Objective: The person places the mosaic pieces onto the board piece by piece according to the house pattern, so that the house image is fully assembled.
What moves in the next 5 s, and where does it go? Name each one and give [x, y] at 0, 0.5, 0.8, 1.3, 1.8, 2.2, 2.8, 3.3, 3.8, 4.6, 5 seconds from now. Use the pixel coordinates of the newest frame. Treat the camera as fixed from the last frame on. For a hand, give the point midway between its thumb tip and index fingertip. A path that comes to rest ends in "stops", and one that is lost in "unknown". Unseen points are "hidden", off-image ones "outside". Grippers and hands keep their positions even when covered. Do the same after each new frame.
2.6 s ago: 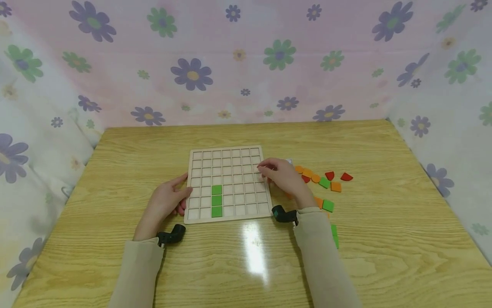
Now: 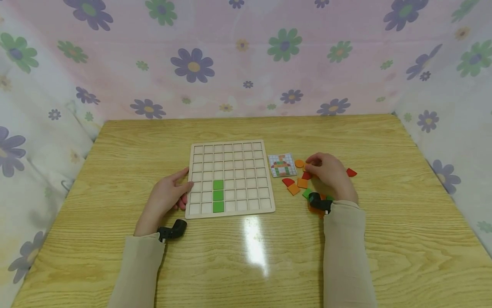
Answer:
orange square tile: [307, 168] [308, 170] [307, 170] [309, 168] [292, 162] [281, 167] [259, 180] [242, 192] [229, 199] [229, 203] [229, 205]
right hand: [311, 166] [310, 170] [310, 171] [310, 164] [295, 161] [285, 165] [263, 178] [246, 190] [233, 197] [231, 201] [231, 203]

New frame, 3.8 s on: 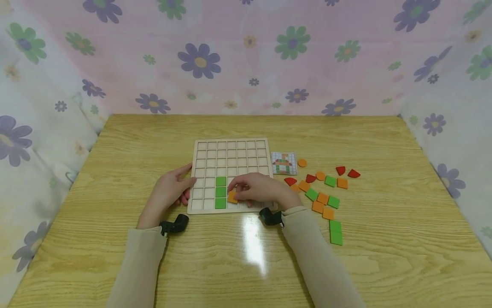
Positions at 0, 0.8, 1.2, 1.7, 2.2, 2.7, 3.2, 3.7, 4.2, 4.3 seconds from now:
right hand: [236, 195] [234, 198] [234, 201] [234, 201] [233, 198] [237, 184] [257, 179] [288, 171] [309, 167] [313, 166]

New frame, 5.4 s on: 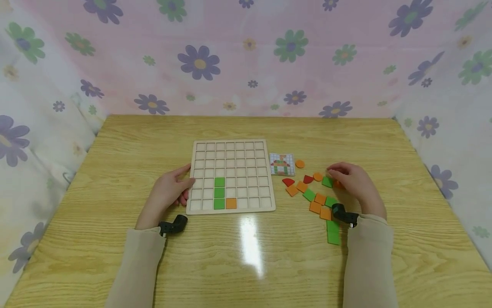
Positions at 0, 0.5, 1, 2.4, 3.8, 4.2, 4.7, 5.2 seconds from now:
orange square tile: [338, 184] [338, 184] [338, 182] [334, 178] [296, 174] [285, 177] [263, 185] [249, 196]
right hand: [334, 170] [339, 174] [338, 179] [338, 174] [298, 174] [287, 176] [267, 184] [253, 194]

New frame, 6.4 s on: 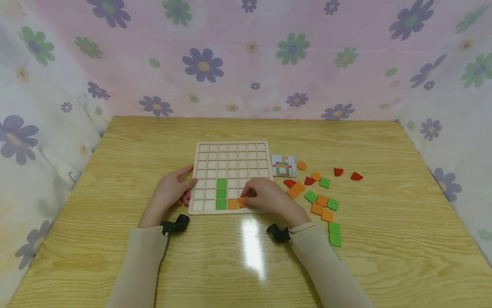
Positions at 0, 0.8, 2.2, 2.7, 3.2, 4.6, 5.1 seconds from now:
right hand: [247, 201] [245, 199] [279, 179] [310, 175] [333, 175] [330, 184] [325, 180]

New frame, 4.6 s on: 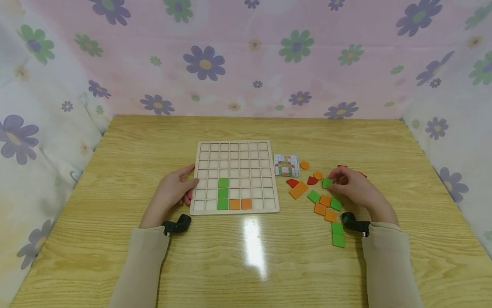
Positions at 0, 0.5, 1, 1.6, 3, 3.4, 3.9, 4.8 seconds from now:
green square tile: [327, 183] [322, 183] [314, 179] [295, 184] [260, 196] [258, 200] stops
right hand: [333, 184] [328, 180] [322, 180] [301, 183] [266, 195] [263, 198] stops

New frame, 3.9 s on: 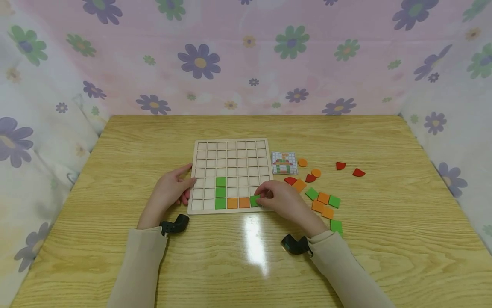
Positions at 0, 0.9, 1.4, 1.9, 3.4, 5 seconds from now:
right hand: [260, 199] [261, 199] [260, 198] [265, 195] [310, 183] [315, 190]

